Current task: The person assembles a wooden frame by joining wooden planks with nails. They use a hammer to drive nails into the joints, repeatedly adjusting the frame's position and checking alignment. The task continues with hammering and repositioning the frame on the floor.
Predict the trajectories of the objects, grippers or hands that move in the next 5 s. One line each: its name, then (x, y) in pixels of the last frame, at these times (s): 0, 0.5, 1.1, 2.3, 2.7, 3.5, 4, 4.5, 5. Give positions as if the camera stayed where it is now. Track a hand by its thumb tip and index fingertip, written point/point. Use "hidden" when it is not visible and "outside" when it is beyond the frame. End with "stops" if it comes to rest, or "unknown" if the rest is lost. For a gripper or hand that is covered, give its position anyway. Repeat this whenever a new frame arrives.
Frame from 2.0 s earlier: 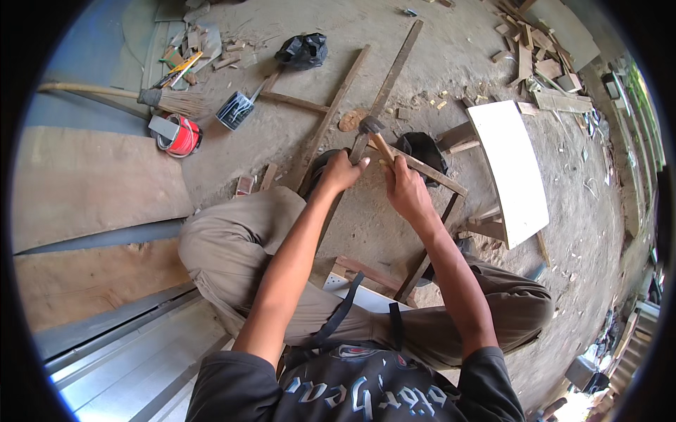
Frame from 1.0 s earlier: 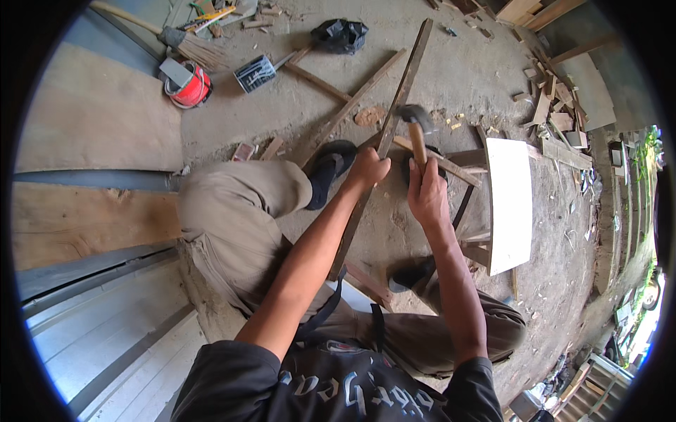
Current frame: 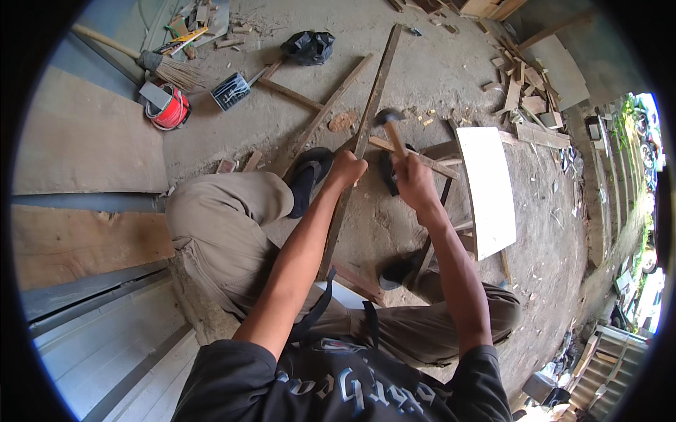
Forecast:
wooden frame with long plank: (362, 140) (383, 139) (414, 138) (453, 157) (458, 151) (459, 100) (423, 104) (403, 105) (396, 107)
claw hammer with wooden handle: (397, 142) (493, 196) (496, 223) stops
left hand: (360, 164)/(356, 174) (384, 164)/(375, 156) (403, 160)/(394, 138) (412, 146)/(455, 102) (418, 143)/(470, 121) (431, 104)/(453, 87) (399, 127)/(389, 134) (369, 106)/(366, 120) (363, 107)/(348, 119)
right hand: (396, 160)/(404, 166) (488, 204)/(492, 207) (468, 150)/(468, 139) (491, 173)/(488, 155) (493, 164)/(478, 151) (437, 149)/(435, 160) (402, 126)/(397, 146) (417, 136)/(427, 137) (404, 158)/(404, 165)

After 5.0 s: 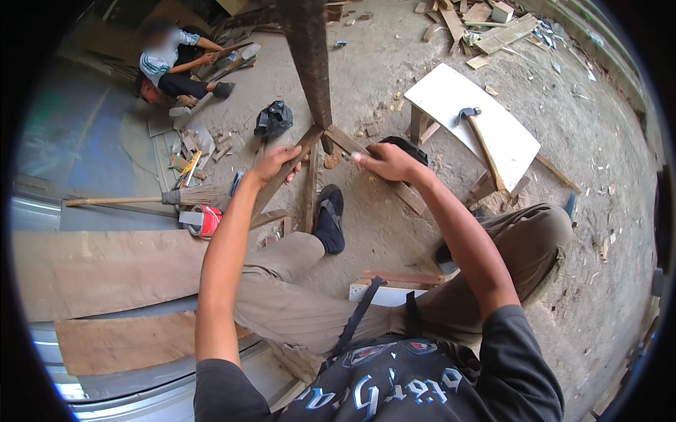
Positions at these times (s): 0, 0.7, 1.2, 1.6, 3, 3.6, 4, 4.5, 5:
wooden frame with long plank: (323, 127) (339, 137) (354, 152) (355, 154) (345, 173) (347, 172) (350, 176) (359, 177) (355, 173)
claw hammer with wooden handle: (484, 150) (484, 150) (477, 136) (485, 149) stops
left hand: (299, 147)/(301, 161) (330, 170)/(319, 164) (340, 183)/(331, 173) (344, 186)/(334, 175) (356, 174)/(344, 176) (356, 172)/(346, 177) (350, 167)/(348, 186) (352, 165)/(350, 179) (350, 156)/(349, 173)
right hand: (355, 157)/(373, 160) (468, 120)/(461, 130) (472, 139)/(476, 143) (423, 153)/(431, 158) (409, 168)/(409, 162) (410, 169)/(412, 167) (410, 168)/(406, 168) (383, 189)/(389, 193) (371, 193)/(381, 184)

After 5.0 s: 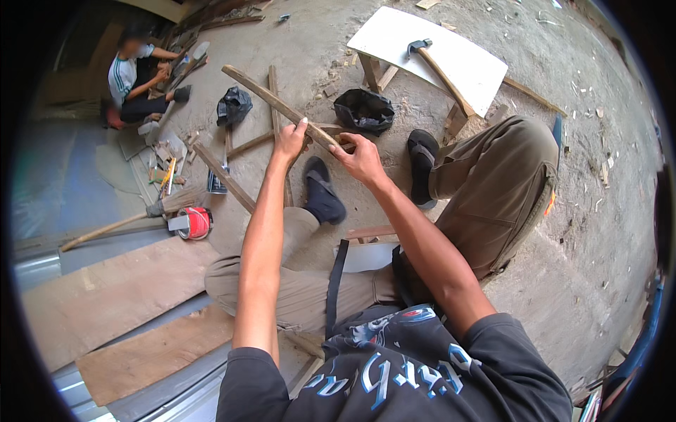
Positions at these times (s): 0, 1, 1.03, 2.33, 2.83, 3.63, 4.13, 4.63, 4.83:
wooden frame with long plank: (315, 133) (320, 125) (322, 125) (369, 151) (368, 158) (363, 154) (361, 139) stops
small metal nail: hidden hidden hidden hidden (378, 143) (371, 135) (365, 135) stops
left hand: (306, 118)/(311, 135) (312, 105)/(308, 127) (313, 104)/(310, 126) (367, 144)/(360, 164) (362, 153)/(360, 170) (359, 151)/(359, 160) (359, 141)/(355, 134) (362, 144)/(362, 137) (361, 143)/(361, 136)
right hand: (334, 148)/(344, 137) (338, 143)/(342, 126) (339, 141)/(343, 124) (392, 129)/(394, 125) (383, 141)/(383, 139) (376, 141)/(378, 131) (371, 141)/(372, 130) stops

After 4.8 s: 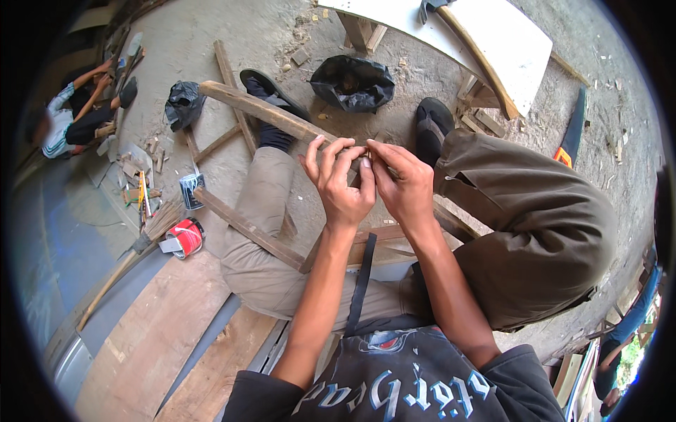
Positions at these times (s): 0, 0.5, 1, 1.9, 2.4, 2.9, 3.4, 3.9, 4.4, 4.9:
wooden frame with long plank: (357, 158) (361, 157) (363, 167) (372, 168) stops
claw hammer with wooden handle: (476, 54) (476, 54) (476, 54) (465, 51) (463, 52) (418, 49) (406, 183) (414, 185) stops
right hand: (376, 158)/(374, 142) (387, 162)/(374, 143) (420, 130)/(425, 106) (455, 58)/(476, 50) (456, 59)/(473, 51) (422, 78)/(433, 89) (420, 217)/(422, 214) (427, 217)/(431, 207) unknown

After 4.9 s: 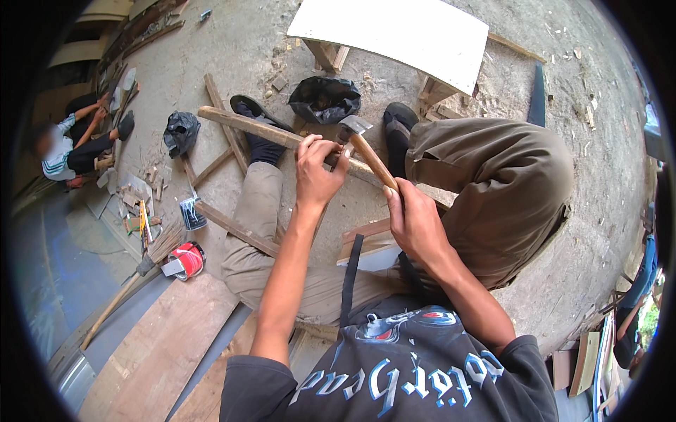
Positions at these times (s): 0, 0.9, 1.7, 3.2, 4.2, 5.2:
left hand: (343, 154)/(338, 148) (342, 151)/(337, 150) (364, 159)/(342, 148) (344, 184)/(332, 185) (345, 190)/(336, 190) (342, 187)/(333, 191)

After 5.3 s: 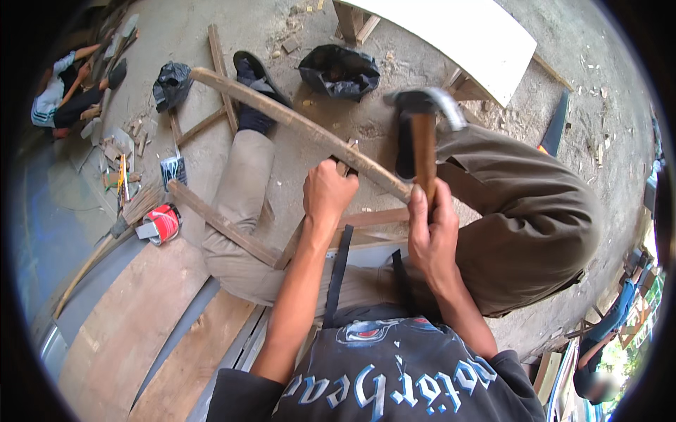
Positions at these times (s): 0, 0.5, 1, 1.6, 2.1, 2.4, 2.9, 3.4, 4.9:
wooden frame with long plank: (348, 155) (346, 158) (345, 158) (353, 149) (373, 152) (371, 154) (360, 160) (353, 166) (341, 147)
claw hammer with wooden handle: (425, 160) (409, 169) (400, 172) (418, 160) (425, 160) (420, 153) (425, 165) (402, 177) (523, 159)
left hand: (349, 174)/(337, 176) (348, 177)/(336, 176) (348, 174)/(337, 173) (353, 172)/(331, 161) (356, 185)/(352, 188) (350, 183)/(350, 188) (349, 186)/(341, 190) (346, 192)/(339, 195) (338, 172)/(330, 176)
right hand: (414, 194)/(419, 183) (401, 203)/(407, 199) (397, 203)/(402, 200) (411, 190)/(414, 193) (422, 190)/(414, 192) (416, 189)/(409, 196) (416, 202)/(410, 203) (402, 209)/(402, 213) (496, 186)/(480, 191)

